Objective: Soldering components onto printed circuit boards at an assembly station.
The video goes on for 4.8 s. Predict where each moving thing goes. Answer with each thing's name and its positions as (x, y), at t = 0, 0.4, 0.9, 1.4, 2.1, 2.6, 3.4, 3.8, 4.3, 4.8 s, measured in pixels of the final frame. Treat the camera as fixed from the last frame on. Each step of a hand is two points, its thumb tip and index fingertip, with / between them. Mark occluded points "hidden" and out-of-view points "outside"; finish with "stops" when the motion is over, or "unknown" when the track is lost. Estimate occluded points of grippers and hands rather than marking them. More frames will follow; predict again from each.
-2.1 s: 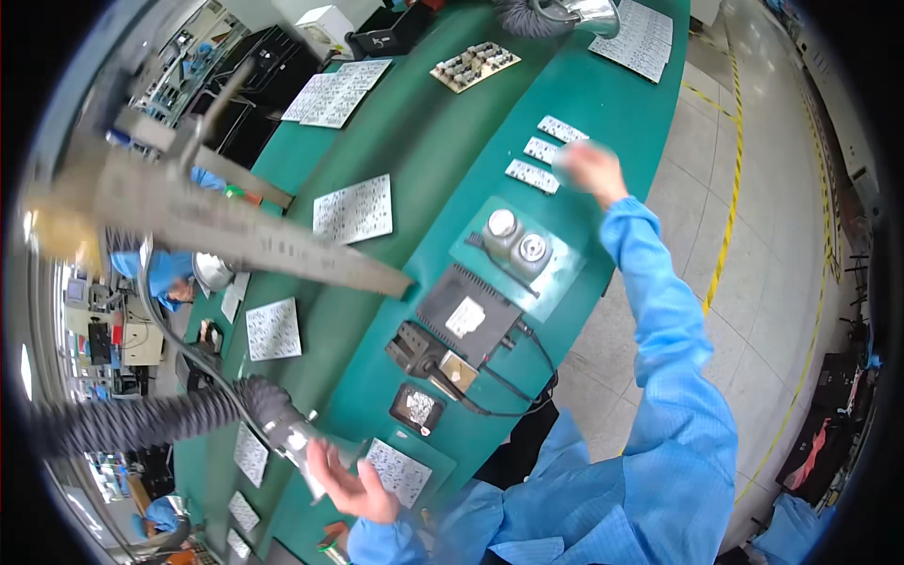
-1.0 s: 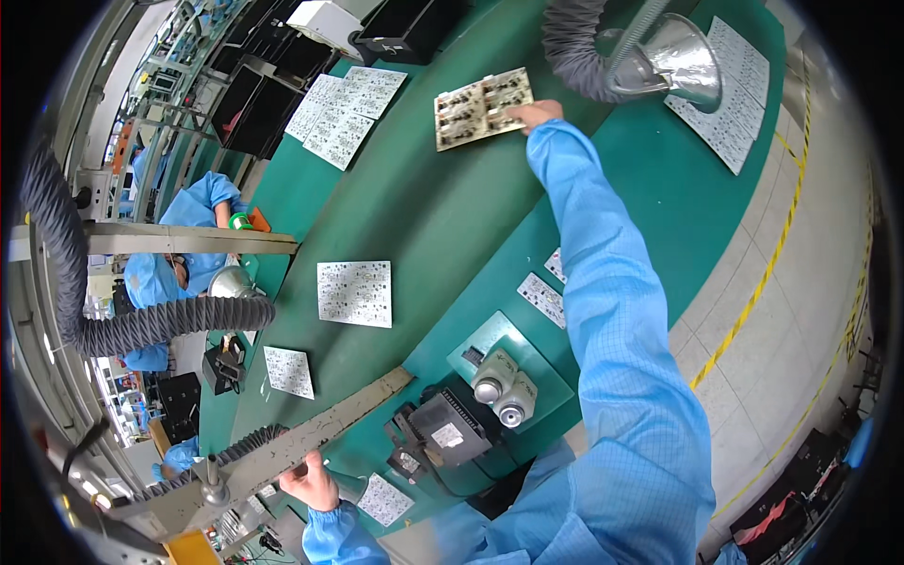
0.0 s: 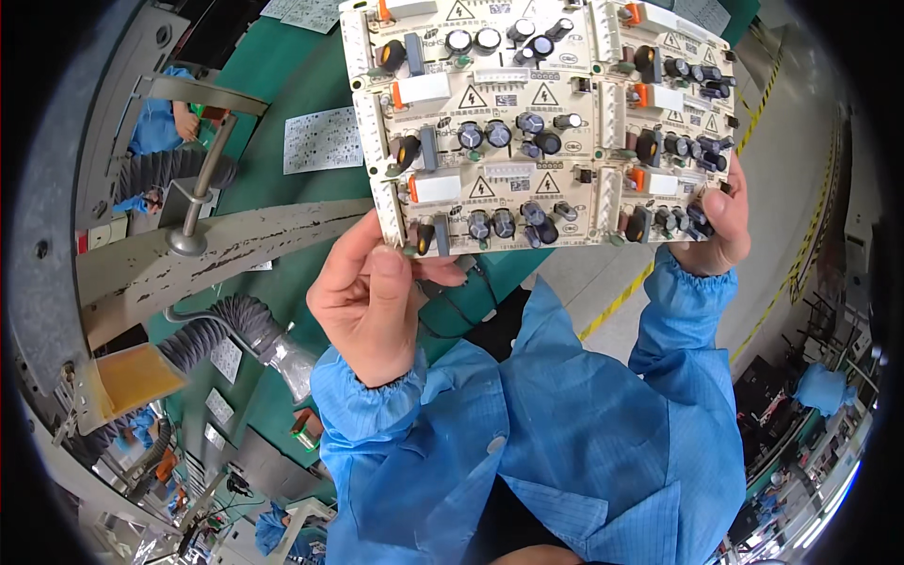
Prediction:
beige circuit board panel with capacitors: (551, 120) (516, 129) (529, 157) (488, 140) outside outside outside outside hidden hidden
left hand: (385, 256)/(392, 196) (365, 278)/(378, 212) (369, 291)/(383, 223) (386, 217)/(393, 192) (406, 281)/(398, 257) (439, 298)/(459, 307) (440, 430)/(449, 427) (429, 464)/(435, 459) (372, 532)/(344, 521) outside
right hand: (710, 194)/(676, 112) (718, 195)/(675, 107) (715, 202)/(676, 117) (577, 176)/(568, 137) (528, 13)/(546, 18) (503, 63)/(497, 58) (489, 316)/(486, 312) (435, 430)/(428, 425) (453, 531)/(445, 536) (364, 555)/outside

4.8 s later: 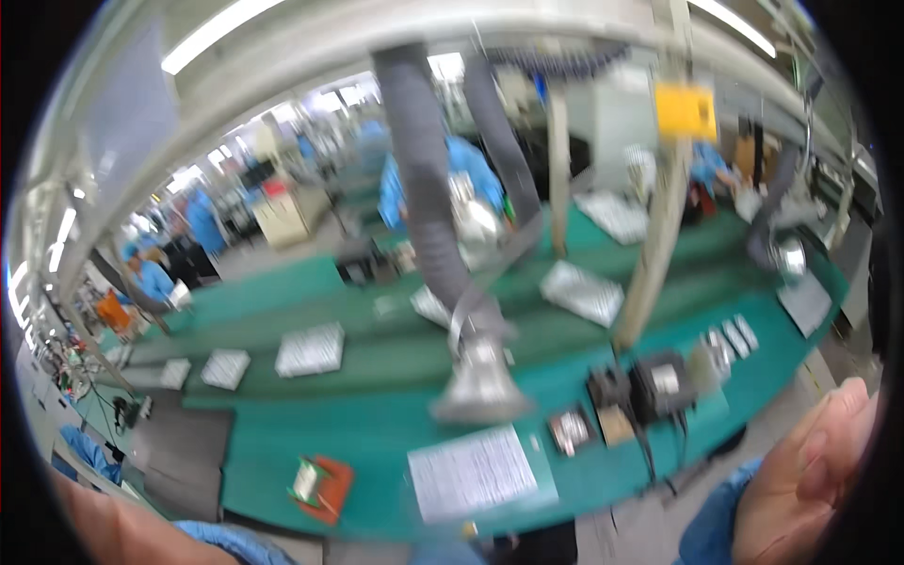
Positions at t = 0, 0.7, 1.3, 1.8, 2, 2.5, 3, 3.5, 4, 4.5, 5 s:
soldering iron: (631, 418) (631, 418) (631, 418) (631, 418) (631, 418) (645, 433) (484, 509) (490, 510) (496, 510) (485, 510) (486, 515)
solder wire: (389, 524) (389, 524) (389, 524) (352, 518) (338, 522) (342, 529) (382, 520) (372, 515) (373, 517) (376, 516) hidden
left hand: (178, 493)/(94, 342) (231, 505)/(172, 430) (276, 559)/(238, 479) (412, 477)/(408, 470) (405, 480)/(406, 480) (396, 486)/(401, 486) (475, 528)/(474, 524) (467, 533)/(466, 531) (465, 529)/(468, 524) (471, 538)/(469, 538) (467, 533)/(465, 533)
right hand: (751, 391)/(816, 301) (554, 419)/(582, 371) (573, 525)/(595, 483) (607, 456)/(612, 442) (628, 418)/(635, 409) (638, 423)/(635, 420) (480, 529)/(481, 517) (480, 530)/(485, 519) (482, 527)/(488, 518) (475, 529)/(481, 520) (477, 534)/(484, 523)

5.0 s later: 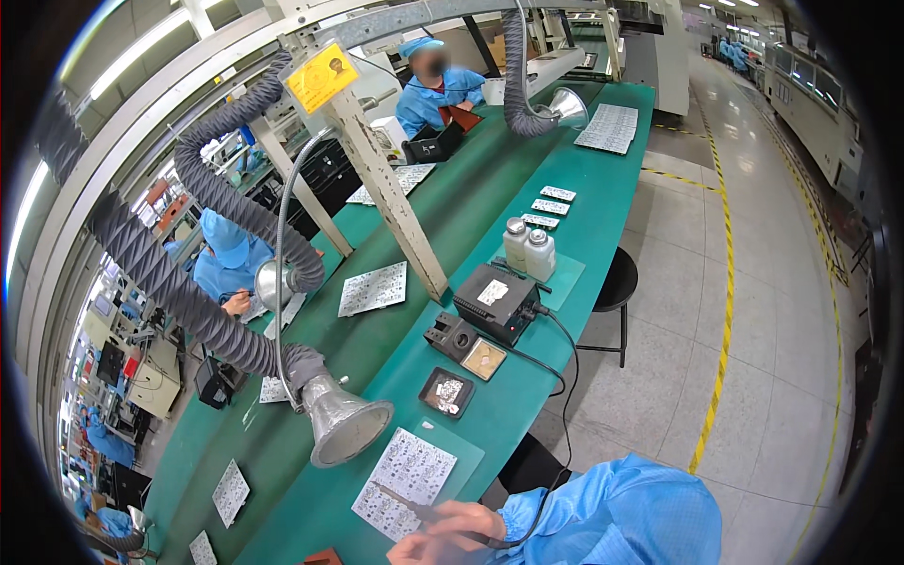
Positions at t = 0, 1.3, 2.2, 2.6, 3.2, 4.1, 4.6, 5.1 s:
soldering iron: (434, 517) (434, 501) (395, 537) (377, 552) (372, 532) (391, 529) (377, 544) (371, 552)
left hand: (440, 538)/(439, 539) (440, 531)/(437, 519) unknown
right hand: (445, 534)/(432, 527) (452, 540)/(432, 509) (547, 27)/outside outside (521, 563)/outside (487, 564)/(459, 552) (694, 111)/(682, 95) (357, 57)/(350, 52)

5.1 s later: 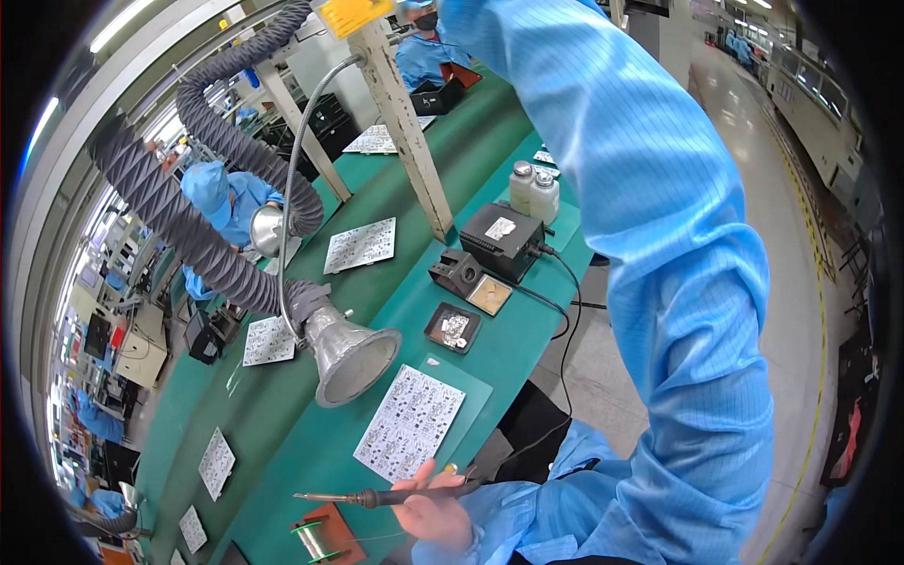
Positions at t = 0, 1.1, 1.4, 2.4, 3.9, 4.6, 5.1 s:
soldering iron: (380, 497) (387, 479) (437, 454) (480, 396) (445, 469) (447, 470) (448, 477)
left hand: (403, 503)/(405, 478) (420, 476)/(418, 456) (455, 460)/(457, 443) (465, 499)/(458, 493) (454, 490)/(452, 487) (444, 492)/(444, 485) (442, 492)/(440, 487)
right hand: outside (560, 404)/(527, 407) (500, 473)/(471, 429) (495, 395)/(476, 393) (456, 483)/(440, 475) stops

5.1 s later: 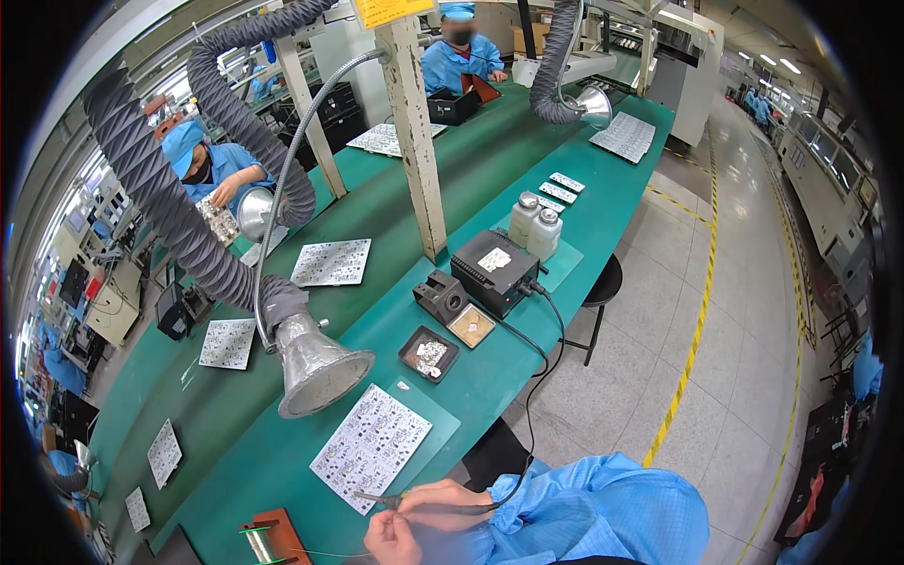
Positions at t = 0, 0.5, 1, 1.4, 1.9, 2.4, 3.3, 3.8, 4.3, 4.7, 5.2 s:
soldering iron: (408, 504) (404, 501) (404, 501) (407, 494) (409, 489) (408, 502) (382, 518) (372, 519) (380, 523) (402, 511) (439, 419)
solder wire: (336, 554) (334, 547) hidden hidden hidden hidden hidden (314, 555) (316, 555) (304, 538) (305, 552)
left hand: (399, 515)/(397, 510) (403, 519)/(399, 512) (395, 521)/(393, 517) (392, 511)/(389, 508) (390, 510)/(389, 506) (388, 517)/(389, 515) (371, 524)/(376, 527) (368, 523)/(372, 523) (371, 531)/(378, 531) (396, 532)/(400, 538) (362, 524)/(366, 527)
right hand: (414, 518)/(404, 507) (414, 516)/(401, 506) (417, 515)/(403, 507) (411, 505)/(397, 496) (416, 506)/(404, 496) (416, 516)/(405, 508) (395, 529)/(383, 524) (388, 530)/(372, 526) (393, 533)/(377, 531) (413, 519)/(399, 521) (445, 443)/(440, 425)

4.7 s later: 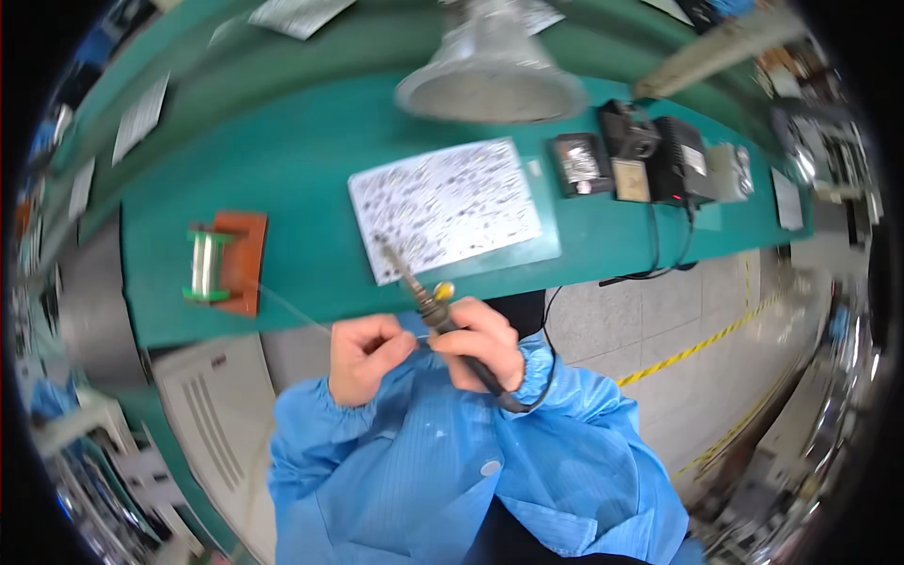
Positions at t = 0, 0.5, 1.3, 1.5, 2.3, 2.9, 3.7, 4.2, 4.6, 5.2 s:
soldering iron: (444, 323) (559, 244) (560, 265) (500, 291) (477, 271) (468, 267) (519, 266) (496, 273) (497, 271) (497, 257)
solder wire: (301, 314) (276, 335) (305, 324) (316, 322) (305, 316) (300, 317) (307, 331) (316, 309) (315, 310) (309, 304)
left hand: (408, 341)/(405, 352) (364, 303)/(365, 309) (423, 332)/(421, 321) (463, 354)/(465, 343) (442, 310)/(440, 306) (442, 306)/(439, 303) (440, 291)/(444, 280) (462, 291)/(464, 281) (461, 295)/(461, 288) (461, 296)/(458, 295)
right hand: (443, 338)/(442, 340) (537, 272)/(557, 252) (528, 296)/(561, 266) (479, 341)/(502, 310) (477, 299)/(473, 276) (458, 289)/(456, 266) (510, 292)/(516, 265) (479, 286)/(489, 281) (478, 290)/(487, 282) (483, 279)/(496, 266)

